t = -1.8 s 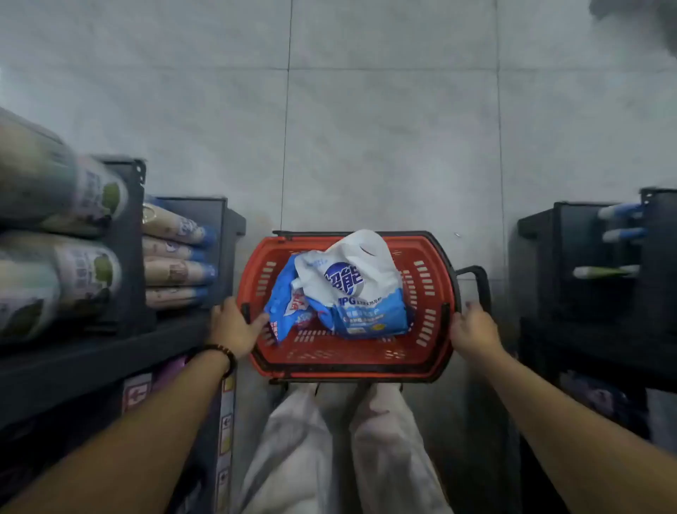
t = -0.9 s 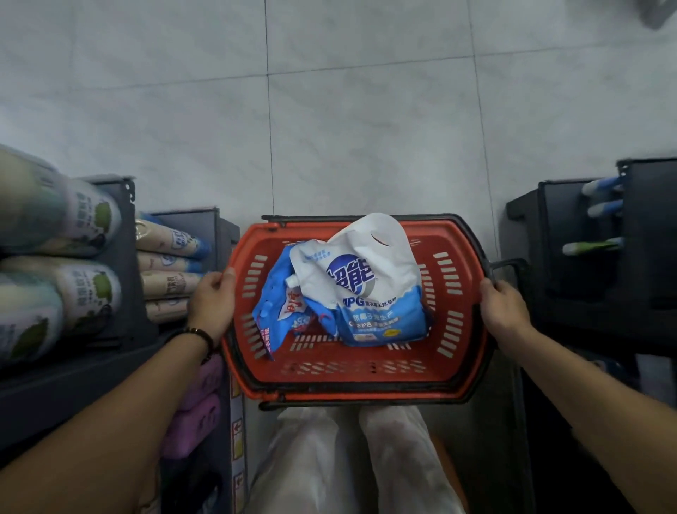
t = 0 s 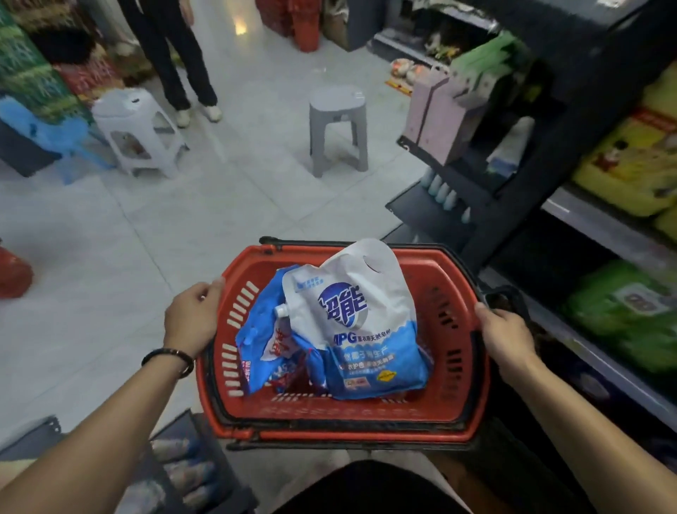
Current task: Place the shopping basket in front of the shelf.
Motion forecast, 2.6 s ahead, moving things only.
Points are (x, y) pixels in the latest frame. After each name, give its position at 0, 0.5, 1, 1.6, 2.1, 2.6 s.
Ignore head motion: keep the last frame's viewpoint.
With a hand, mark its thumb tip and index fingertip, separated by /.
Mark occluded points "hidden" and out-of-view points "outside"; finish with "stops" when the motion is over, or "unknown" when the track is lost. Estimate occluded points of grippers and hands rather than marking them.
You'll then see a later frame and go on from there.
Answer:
red shopping basket with detergent pouches: (345, 343) (458, 431) outside outside hidden hidden
left hand: (218, 275)/(215, 308) (379, 286)/(361, 313) (669, 479)/(589, 470) outside unknown
right hand: (481, 302)/(474, 324) (666, 508)/outside outside unknown

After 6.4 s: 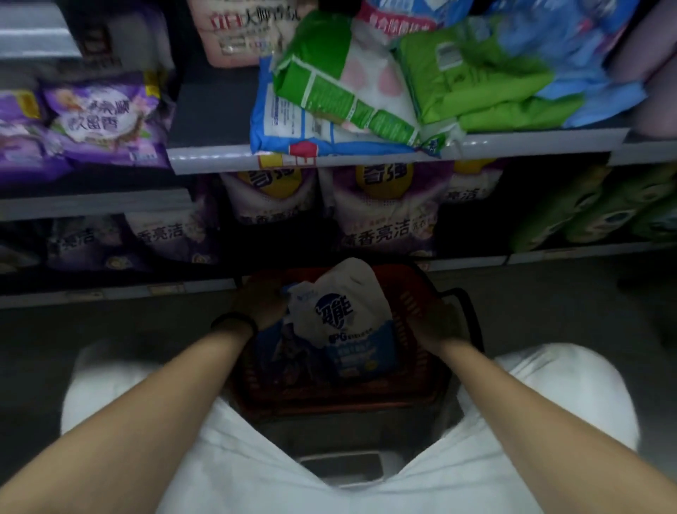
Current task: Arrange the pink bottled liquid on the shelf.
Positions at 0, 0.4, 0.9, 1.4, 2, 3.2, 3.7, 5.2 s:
left hand: (290, 291)/(288, 298) (344, 238)/(334, 245) (410, 43)/(402, 37) outside outside unknown
right hand: (401, 305)/(422, 302) (413, 264)/(411, 260) (483, 75)/(489, 75) outside outside unknown

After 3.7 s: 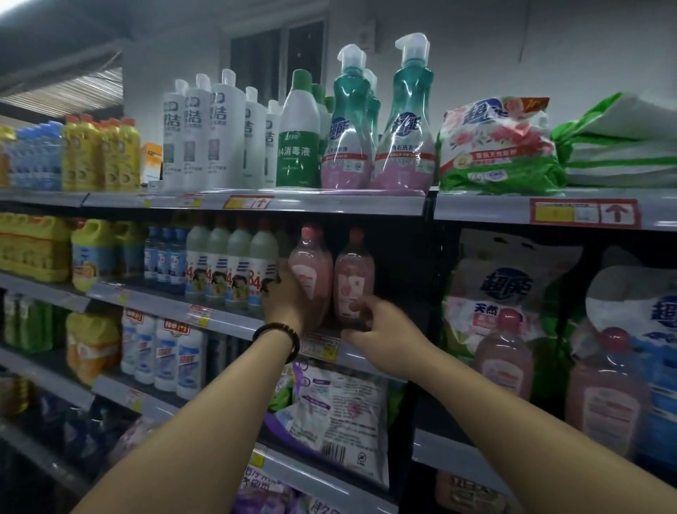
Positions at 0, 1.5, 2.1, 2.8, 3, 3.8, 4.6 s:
pink liquid bottle: (502, 362) (496, 329) (394, 285) (353, 277) (353, 278) (350, 284) (350, 284)
pink liquid bottle: (607, 399) (607, 399) (607, 399) (607, 399) (607, 399) (604, 399) (580, 368)
left hand: (325, 295)/(286, 264) (514, 367)/(483, 332) (413, 322)/(371, 278) (374, 330)/(338, 280) (382, 326)/(340, 284) (630, 455)/(556, 382) (583, 398)/(566, 361)
right hand: (345, 330)/(345, 311) (506, 342)/(517, 332) (398, 294)/(411, 291) (353, 288)/(368, 286) (374, 300)/(380, 288) (657, 402)/(672, 372) (606, 393)/(619, 340)

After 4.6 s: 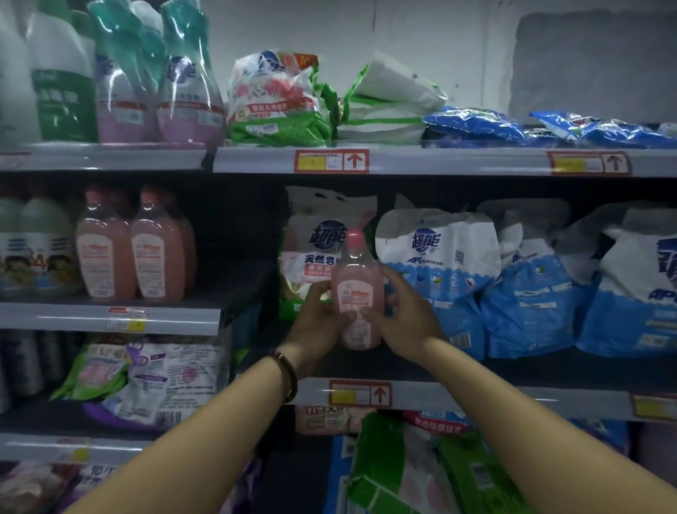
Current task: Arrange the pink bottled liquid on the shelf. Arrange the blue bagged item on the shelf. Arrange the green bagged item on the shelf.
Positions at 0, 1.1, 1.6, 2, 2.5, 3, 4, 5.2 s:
pink liquid bottle: (358, 293) (203, 250) stops
green and blue teddy bear soap powder bag: (492, 472) (492, 472) (492, 472) (492, 472) (492, 472) (492, 472) (492, 472) (513, 477)
left hand: (353, 315)/(343, 289) (203, 303)/(187, 289) (203, 302)/(189, 290) (259, 309)/(252, 298) (426, 335)/(395, 301) (468, 325)/(484, 280) (502, 411)/(504, 377) outside/(502, 501)
right hand: (360, 307)/(372, 265) (201, 263)/(218, 228) (198, 278)/(226, 238) (288, 285)/(300, 276) (459, 313)/(474, 302) (483, 337)/(470, 316) (560, 401)/(560, 407) (517, 487)/(517, 491)

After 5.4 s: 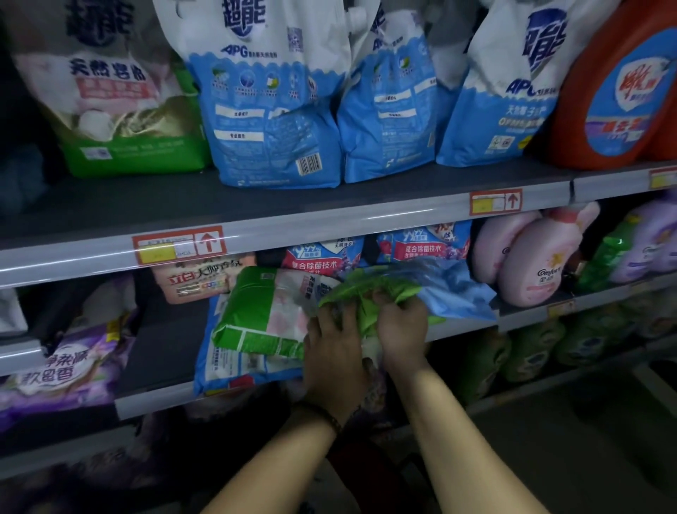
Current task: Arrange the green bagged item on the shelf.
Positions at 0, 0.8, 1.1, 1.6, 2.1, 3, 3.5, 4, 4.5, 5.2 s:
green and blue teddy bear soap powder bag: (391, 291) (304, 367) (213, 404) outside outside outside outside stops
left hand: (369, 363)/(352, 305) (271, 455)/(247, 419) outside/(128, 499) outside outside outside outside outside outside outside
right hand: (376, 293)/(375, 295) (334, 400)/(376, 373) (233, 467)/(256, 416) outside/(23, 505) outside outside outside outside outside outside

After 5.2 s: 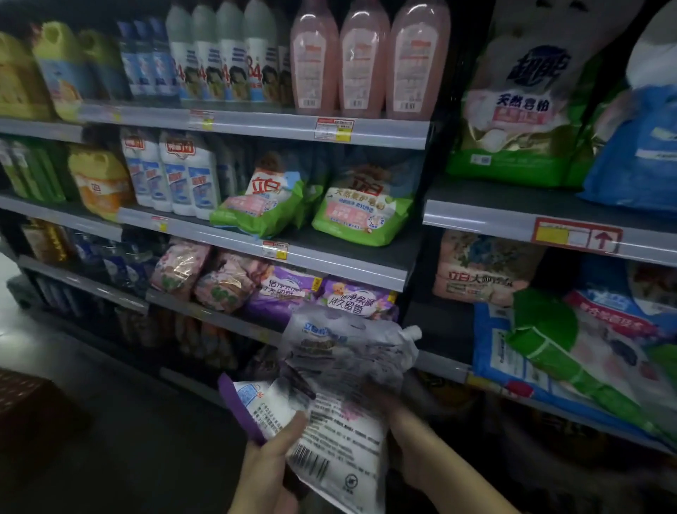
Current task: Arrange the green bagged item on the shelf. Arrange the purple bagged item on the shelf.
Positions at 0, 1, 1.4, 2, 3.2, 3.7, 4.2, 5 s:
purple and white detergent pouch: (330, 403) (350, 313) stops
left hand: (311, 420)/(301, 396) (349, 353)/(337, 318) (341, 353)/(337, 334) (550, 407)/(554, 402) unknown
right hand: (356, 383)/(353, 390) (345, 340)/(354, 322) (362, 355)/(356, 338) (571, 411)/(570, 409) outside outside outside outside

